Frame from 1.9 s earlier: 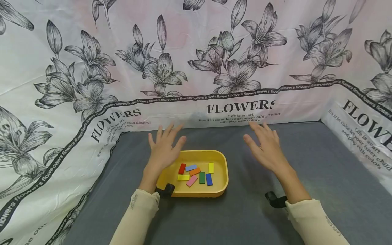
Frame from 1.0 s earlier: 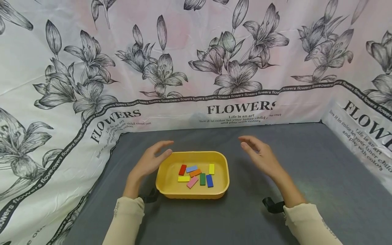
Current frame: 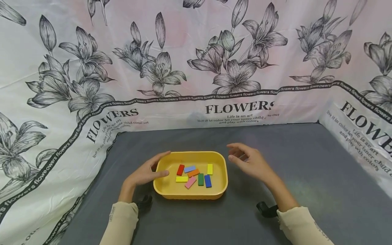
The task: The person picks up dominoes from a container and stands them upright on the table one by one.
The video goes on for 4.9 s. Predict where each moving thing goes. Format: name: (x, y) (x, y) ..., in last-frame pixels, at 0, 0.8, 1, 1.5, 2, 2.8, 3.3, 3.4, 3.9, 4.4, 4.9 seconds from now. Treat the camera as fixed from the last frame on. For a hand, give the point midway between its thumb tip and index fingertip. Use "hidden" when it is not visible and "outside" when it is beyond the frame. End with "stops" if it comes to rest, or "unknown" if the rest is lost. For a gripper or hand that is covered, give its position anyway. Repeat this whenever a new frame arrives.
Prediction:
yellow domino: (210, 169) (210, 169) (210, 169) (207, 172) (206, 173) (203, 168) (207, 154) (211, 150) (234, 149) (240, 158) (240, 165)
right hand: (230, 151) (211, 169) (212, 169) (210, 172) (211, 172) (204, 169) (209, 155) (212, 151) (235, 147) (242, 156) (242, 164)

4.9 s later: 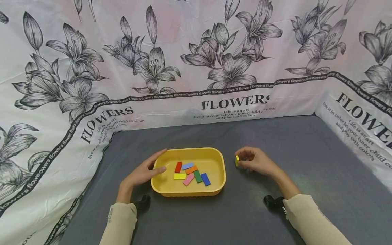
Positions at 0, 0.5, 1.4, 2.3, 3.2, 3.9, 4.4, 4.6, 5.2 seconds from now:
right hand: (239, 160) (239, 161) (239, 161) (231, 150) (204, 161) (202, 166) (204, 174) (206, 176) (208, 178)

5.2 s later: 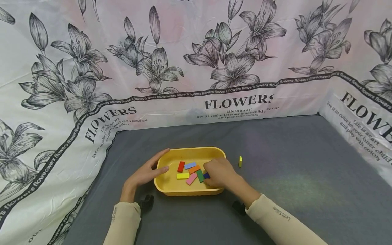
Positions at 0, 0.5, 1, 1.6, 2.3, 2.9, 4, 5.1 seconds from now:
dark blue domino: (207, 176) (207, 176) (206, 176) (206, 174) (203, 166) (214, 159) (248, 153) (244, 160)
right hand: (211, 178) (212, 177) (212, 177) (211, 175) (203, 167) (215, 157) (250, 152) (246, 159)

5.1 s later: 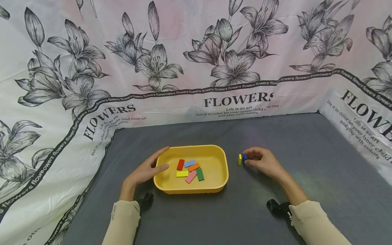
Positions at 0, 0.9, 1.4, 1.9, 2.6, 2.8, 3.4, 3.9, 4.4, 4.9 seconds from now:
right hand: (246, 158) (246, 158) (246, 153) (234, 150) (213, 159) (210, 160) (203, 166) (205, 174) stops

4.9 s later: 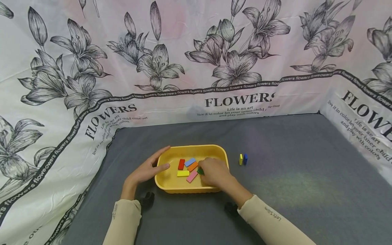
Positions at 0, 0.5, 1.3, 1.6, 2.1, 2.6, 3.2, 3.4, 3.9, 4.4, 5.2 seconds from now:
green domino: (201, 171) (201, 170) (202, 159) (205, 153) (216, 146) (230, 143) (250, 145) (253, 147) (252, 155) (251, 158) (251, 159)
right hand: (205, 173) (205, 171) (203, 159) (206, 153) (217, 147) (231, 143) (251, 143) (254, 145) (254, 153) (253, 157) (253, 158)

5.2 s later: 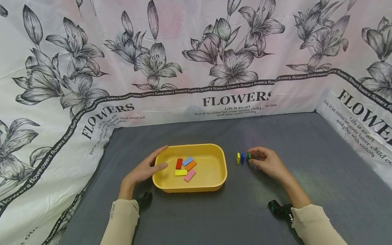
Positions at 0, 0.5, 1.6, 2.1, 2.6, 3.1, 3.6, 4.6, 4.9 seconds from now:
right hand: (251, 156) (250, 156) (248, 150) (231, 148) (204, 160) (192, 171) (191, 174) (192, 179) (194, 178)

